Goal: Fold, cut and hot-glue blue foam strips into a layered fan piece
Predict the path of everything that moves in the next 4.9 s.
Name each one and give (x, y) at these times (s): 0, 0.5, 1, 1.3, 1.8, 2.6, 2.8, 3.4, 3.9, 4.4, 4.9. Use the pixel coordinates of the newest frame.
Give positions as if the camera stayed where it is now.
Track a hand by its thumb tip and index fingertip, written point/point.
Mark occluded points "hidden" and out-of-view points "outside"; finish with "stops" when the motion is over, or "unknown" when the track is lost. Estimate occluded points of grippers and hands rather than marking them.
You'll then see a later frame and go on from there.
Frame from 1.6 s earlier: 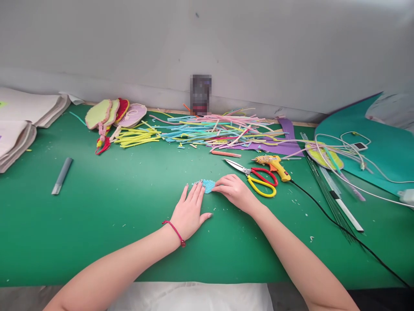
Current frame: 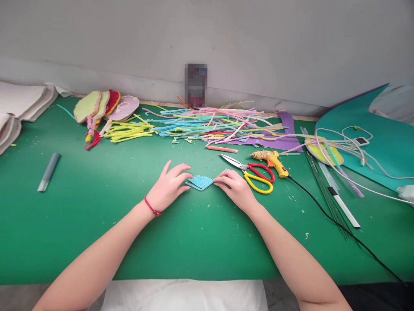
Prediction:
long bent light-blue strip: (209, 185) (209, 185) (209, 185) (209, 185) (213, 177) (216, 184) (209, 193) (201, 207) (200, 208) (200, 211) (212, 185)
left hand: (188, 185)/(191, 179) (185, 182)/(186, 181) (187, 184)/(187, 182) (192, 185)/(191, 184) (193, 180)/(193, 183) (200, 186)/(196, 193) (201, 188)/(205, 186) (202, 198)/(206, 200) (205, 203)/(206, 199) (207, 206)/(207, 203) (186, 171)/(189, 172)
right hand: (217, 182)/(213, 182) (215, 183)/(211, 185) (214, 184)/(210, 185) (214, 184)/(210, 185) (219, 178)/(217, 186) (208, 193)/(210, 199) (203, 202)/(208, 209) (195, 216)/(205, 221) (207, 202)/(205, 198) (208, 196)/(209, 195) (225, 171)/(226, 174)

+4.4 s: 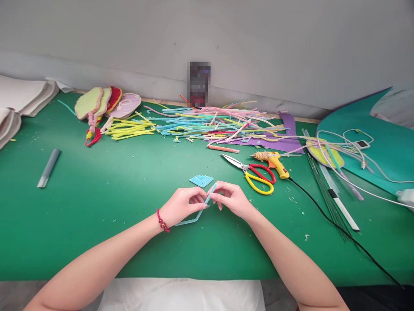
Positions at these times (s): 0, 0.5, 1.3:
long bent light-blue strip: (201, 211) (213, 185) (212, 185)
left hand: (208, 205)/(208, 203) (187, 170)/(190, 171) (198, 193)/(203, 180)
right hand: (209, 196)/(210, 195) (226, 171)/(227, 174) (222, 175)/(225, 178)

